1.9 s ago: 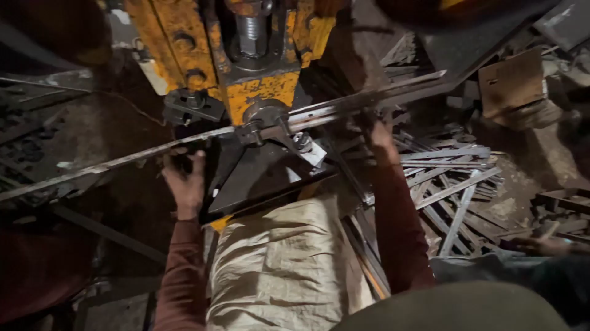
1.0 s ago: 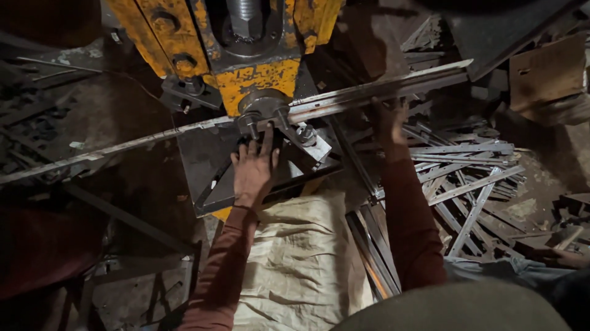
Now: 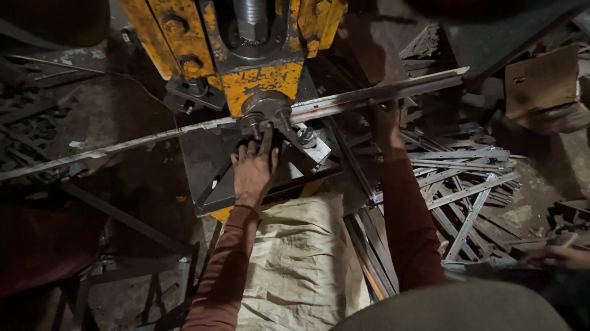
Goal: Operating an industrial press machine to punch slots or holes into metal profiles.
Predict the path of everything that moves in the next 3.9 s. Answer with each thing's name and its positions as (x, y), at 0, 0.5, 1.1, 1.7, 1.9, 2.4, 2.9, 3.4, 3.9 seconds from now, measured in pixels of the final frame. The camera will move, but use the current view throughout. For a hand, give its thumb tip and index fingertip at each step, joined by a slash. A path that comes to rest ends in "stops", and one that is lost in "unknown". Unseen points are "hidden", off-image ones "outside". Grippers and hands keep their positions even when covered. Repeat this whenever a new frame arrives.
slotted steel angle bar: (361, 101) (362, 100) (367, 102) (367, 101) (366, 102) (367, 101) (415, 102) (449, 97) (306, 113)
left hand: (275, 151)/(267, 125) (274, 151)/(267, 125) (274, 154)/(269, 129) (276, 157)/(270, 126) (275, 157)/(271, 127) (276, 156)/(271, 128) (276, 162)/(271, 149) (268, 201)/(267, 188) (311, 218)/(293, 189)
right hand: (371, 101)/(376, 89) (370, 101)/(377, 90) (376, 103)/(382, 95) (373, 102)/(378, 92) (375, 102)/(379, 93) (375, 99)/(380, 93) (436, 102)/(439, 92) (486, 74)/(513, 64) (316, 138)/(314, 125)

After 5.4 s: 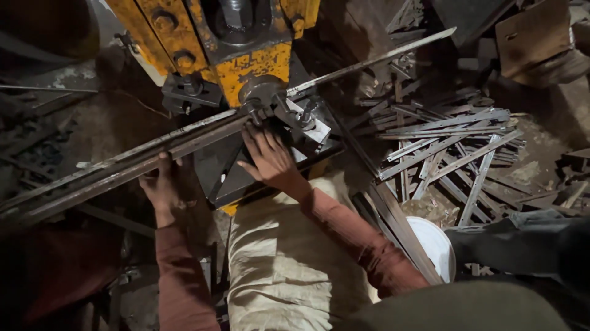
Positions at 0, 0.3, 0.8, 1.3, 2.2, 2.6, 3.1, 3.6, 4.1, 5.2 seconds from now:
slotted steel angle bar: (122, 172) (119, 169) (120, 171) (119, 172) (119, 174) (119, 174) (114, 173) (121, 175) (121, 173) (144, 168)
left hand: (163, 152)/(160, 148) (160, 149)/(156, 148) (168, 147)/(159, 144) (166, 147)/(160, 146) (168, 147)/(163, 148) (167, 148)/(158, 148) (167, 148)/(157, 144) (168, 149)/(162, 150) (170, 147)/(167, 149) (184, 153)/(187, 150)
right hand: (239, 162)/(245, 128) (238, 162)/(243, 129) (238, 161)/(243, 129) (239, 159)/(242, 129) (240, 159)/(242, 130) (240, 158)/(242, 129) (242, 161)/(242, 131) (245, 161)/(244, 130) (247, 161)/(245, 132) (259, 150)/(266, 121)

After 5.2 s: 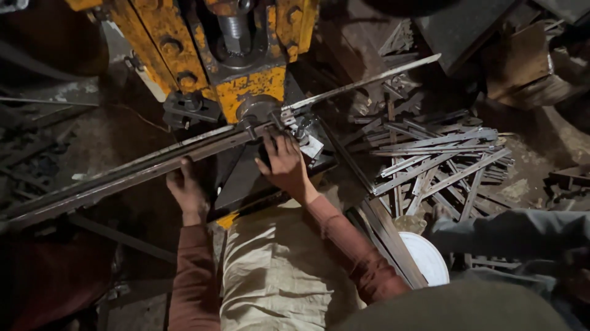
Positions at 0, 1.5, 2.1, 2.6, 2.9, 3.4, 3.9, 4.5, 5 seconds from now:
slotted steel angle bar: (143, 172) (140, 172) (138, 173) (139, 173) (139, 171) (137, 173) (133, 170) (138, 170) (168, 161)
left hand: (183, 159)/(186, 157) (183, 158)/(188, 158) (182, 157)/(191, 164) (181, 158)/(190, 164) (181, 163)/(183, 169) (179, 160)/(188, 167) (178, 157)/(186, 159) (178, 150)/(190, 164) (202, 150)/(211, 157)

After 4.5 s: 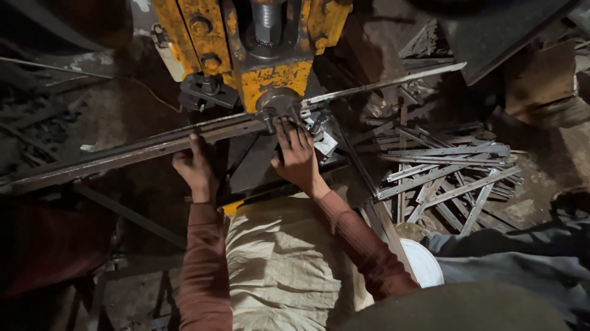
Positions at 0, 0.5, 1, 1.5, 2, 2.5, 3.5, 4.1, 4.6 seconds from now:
slotted steel angle bar: (152, 151) (183, 145) (200, 141) (229, 134) (226, 125) (225, 125) (225, 126) (228, 124) (231, 123)
left hand: (193, 134)/(204, 149) (217, 136)/(225, 144) (177, 146)/(185, 154) (215, 136)/(220, 141) (211, 128)/(217, 131) (209, 127)/(211, 128) (211, 129)/(218, 131) (211, 126)/(222, 133) (213, 125)/(223, 129)
right hand: (277, 154)/(279, 121) (273, 156)/(285, 119) (281, 148)/(288, 120) (325, 110)/(322, 120) (318, 93)/(319, 95) (316, 93)/(314, 97) (314, 93)/(311, 99) (321, 96)/(319, 99) (320, 96)/(319, 98)

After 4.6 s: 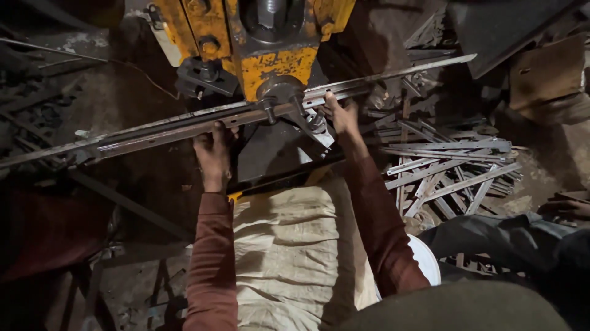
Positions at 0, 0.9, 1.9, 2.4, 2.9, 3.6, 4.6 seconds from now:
slotted steel angle bar: (236, 119) (247, 114) (315, 104) stops
left hand: (218, 120)/(228, 125) (217, 123)/(224, 130) (224, 124)/(224, 124) (220, 124)/(216, 127) (219, 126)/(209, 126) (213, 131)/(205, 126) (220, 125)/(215, 127)
right hand: (330, 92)/(329, 94) (338, 95)/(342, 89) (350, 93)/(349, 89) (328, 95)/(335, 97) (326, 93)/(334, 95) (331, 95)/(337, 96) (329, 93)/(334, 91)

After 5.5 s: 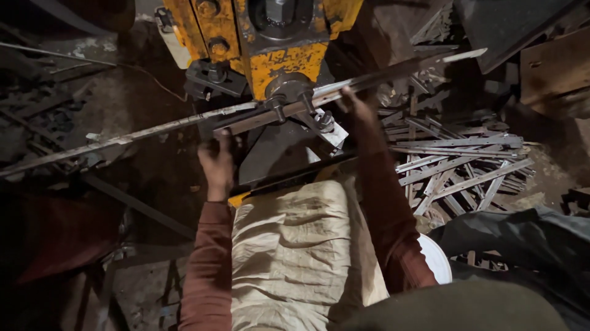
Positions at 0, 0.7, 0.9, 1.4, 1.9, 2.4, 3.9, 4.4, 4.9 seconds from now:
slotted steel angle bar: (332, 94) (374, 84) (373, 84) (375, 84) (373, 82) (370, 83) (462, 76) (272, 254) outside
left hand: (223, 133)/(219, 138) (277, 140)/(273, 115) (277, 139)/(272, 115) (275, 137)/(270, 125) (274, 138)/(270, 126) (271, 140)/(265, 119) (293, 183)/(298, 172) (247, 295)/(228, 282) outside
right hand: (344, 91)/(345, 89) (391, 80)/(395, 79) (390, 80)/(396, 74) (389, 81)/(396, 70) (387, 80)/(393, 75) (385, 78)/(390, 75) (475, 79)/(497, 66) (292, 262)/(291, 247) (257, 288)/(250, 279)

